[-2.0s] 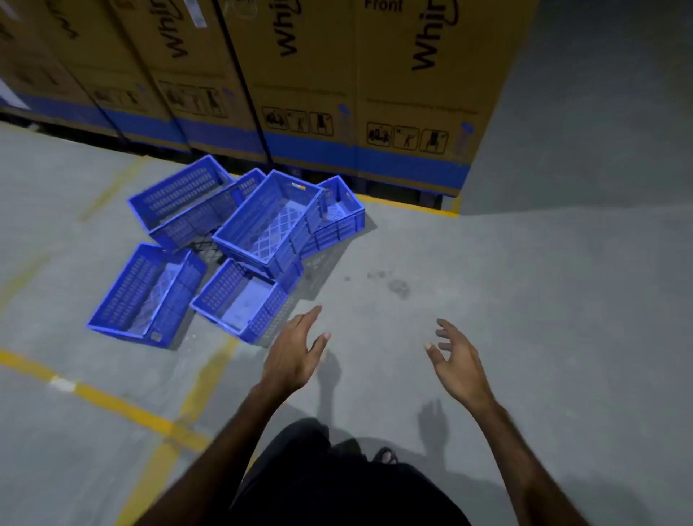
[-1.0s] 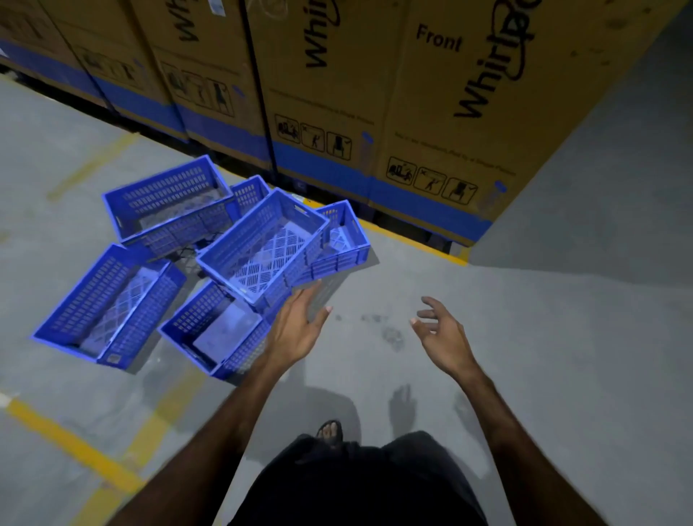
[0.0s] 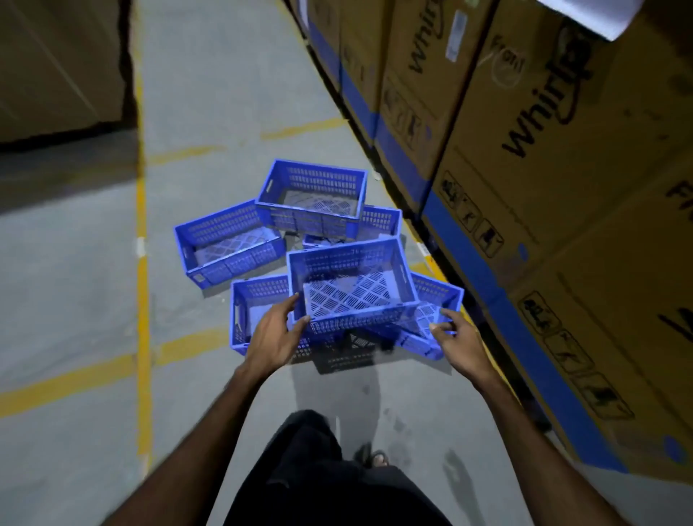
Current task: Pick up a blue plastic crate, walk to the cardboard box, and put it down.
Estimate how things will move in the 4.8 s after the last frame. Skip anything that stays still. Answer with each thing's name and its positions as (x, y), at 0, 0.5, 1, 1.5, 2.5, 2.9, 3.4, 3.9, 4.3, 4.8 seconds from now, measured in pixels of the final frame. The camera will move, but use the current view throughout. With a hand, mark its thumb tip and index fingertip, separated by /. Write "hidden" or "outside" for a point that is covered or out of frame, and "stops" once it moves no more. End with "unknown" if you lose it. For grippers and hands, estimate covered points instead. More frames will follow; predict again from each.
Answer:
blue plastic crate with lattice bottom: (351, 286) (351, 286) (351, 286) (351, 286) (351, 287) (347, 279) (325, 252) (289, 279) (227, 304) (66, 436)
left hand: (312, 311)/(297, 294) (313, 283)/(300, 272) (307, 275)/(295, 269) (303, 284)/(294, 283) (298, 290)/(293, 289) (282, 281)/(279, 282) (234, 282)/(231, 275) (186, 351)/(181, 337) (103, 422)/(96, 405) outside
right hand: (431, 325)/(438, 313) (419, 287)/(426, 280) (403, 259)/(409, 256) (402, 271)/(407, 269) (405, 275)/(406, 271) (406, 256)/(404, 251) (398, 204)/(395, 193) (360, 206)/(354, 191) (293, 208)/(283, 193) (88, 289)/(98, 268)

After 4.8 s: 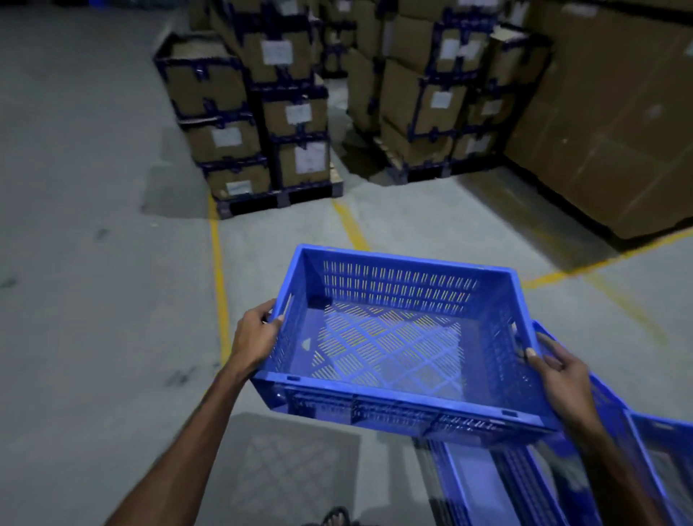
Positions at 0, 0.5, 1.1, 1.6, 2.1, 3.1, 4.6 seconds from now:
blue plastic crate with lattice bottom: (401, 347) (334, 282) (327, 206) (309, 173) (308, 153) (297, 156) (297, 214)
left hand: (280, 317)/(291, 304) (226, 283)/(233, 272) (243, 211)/(244, 204) (238, 171)/(241, 171) (246, 148)/(248, 149) (251, 161)/(253, 159) (265, 217)/(264, 217)
right hand: (543, 351)/(537, 329) (425, 263)/(425, 250) (393, 183)/(393, 178) (369, 158)/(371, 154) (362, 142)/(363, 140) (337, 148)/(338, 147) (326, 206)/(325, 202)

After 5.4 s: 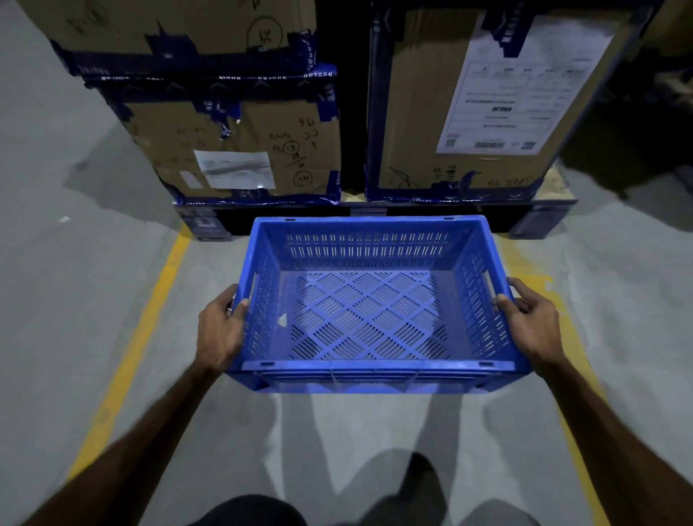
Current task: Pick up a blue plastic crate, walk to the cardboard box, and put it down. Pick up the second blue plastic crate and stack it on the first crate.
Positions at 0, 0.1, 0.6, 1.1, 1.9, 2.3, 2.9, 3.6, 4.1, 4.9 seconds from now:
blue plastic crate with lattice bottom: (372, 306) (372, 305) (373, 305) (371, 305) (375, 305) (378, 295) (387, 308) stops
left hand: (247, 297)/(255, 290) (246, 296)/(255, 291) (248, 293)/(255, 288) (250, 293)/(252, 295) (251, 294)/(251, 291) (231, 305)/(204, 288) unknown
right hand: (499, 292)/(500, 272) (500, 291)/(499, 269) (500, 293)/(498, 274) (502, 295)/(507, 275) (498, 295)/(505, 274) (516, 290)/(538, 261) unknown

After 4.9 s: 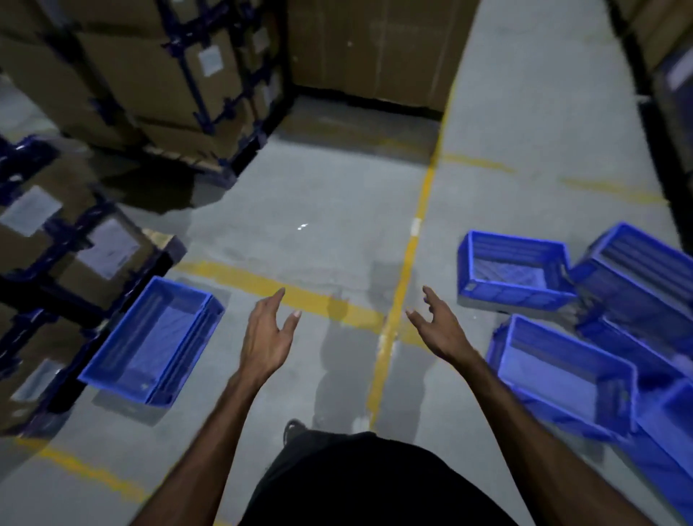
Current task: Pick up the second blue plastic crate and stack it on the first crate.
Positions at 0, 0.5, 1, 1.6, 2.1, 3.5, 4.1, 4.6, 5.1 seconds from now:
blue plastic crate with solid bottom: (563, 377) (563, 377) (563, 377) (563, 377) (563, 377) (563, 377) (554, 372) (558, 375) (596, 344)
left hand: (296, 310)/(281, 289) (517, 344)/(502, 315) (687, 389)/(663, 359) outside outside (540, 347)/(525, 337) (504, 346)/(500, 339) (501, 343)/(506, 341) (532, 314)/(540, 303)
right hand: (407, 308)/(426, 287) (647, 419)/(673, 411) outside outside outside (650, 385)/(654, 384) (614, 383)/(621, 382) (619, 387)/(621, 379) (669, 369)/(669, 358)

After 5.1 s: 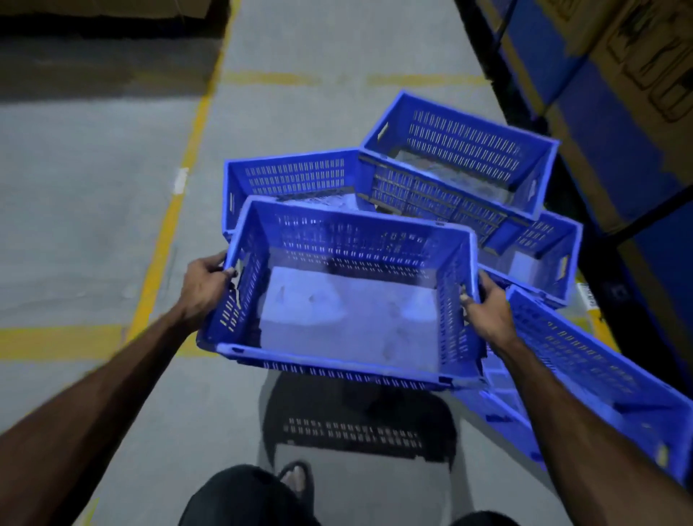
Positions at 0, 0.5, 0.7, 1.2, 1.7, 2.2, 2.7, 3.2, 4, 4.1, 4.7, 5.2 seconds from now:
blue plastic crate with solid bottom: (349, 295) (288, 44) outside outside hidden hidden hidden hidden hidden hidden hidden hidden
left hand: (229, 274)/(241, 251) outside outside unknown
right hand: (465, 300)/(465, 282) (653, 49)/outside outside outside outside unknown

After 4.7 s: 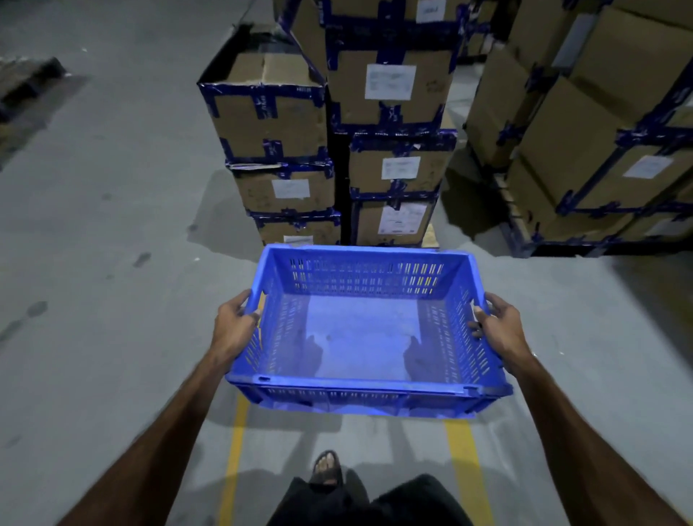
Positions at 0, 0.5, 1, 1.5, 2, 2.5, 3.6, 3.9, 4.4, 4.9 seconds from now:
blue plastic crate with solid bottom: (367, 331) (382, 287) (377, 267) (360, 277) (355, 270) (355, 271) (356, 276) stops
left hand: (259, 312)/(251, 289) (295, 273)/(287, 259) (305, 265)/(297, 253) (309, 272)/(310, 262) (308, 262)/(308, 253) (313, 259)/(309, 253) (320, 286)/(315, 282) (320, 286)/(316, 284) (321, 288)/(318, 287) (325, 291)/(320, 289)
right hand: (474, 303)/(470, 298) (469, 267)/(466, 262) (446, 257)/(448, 246) (413, 269)/(415, 261) (406, 262)/(404, 255) (404, 261)/(402, 257) (383, 290)/(384, 286) (384, 290)/(386, 286) stops

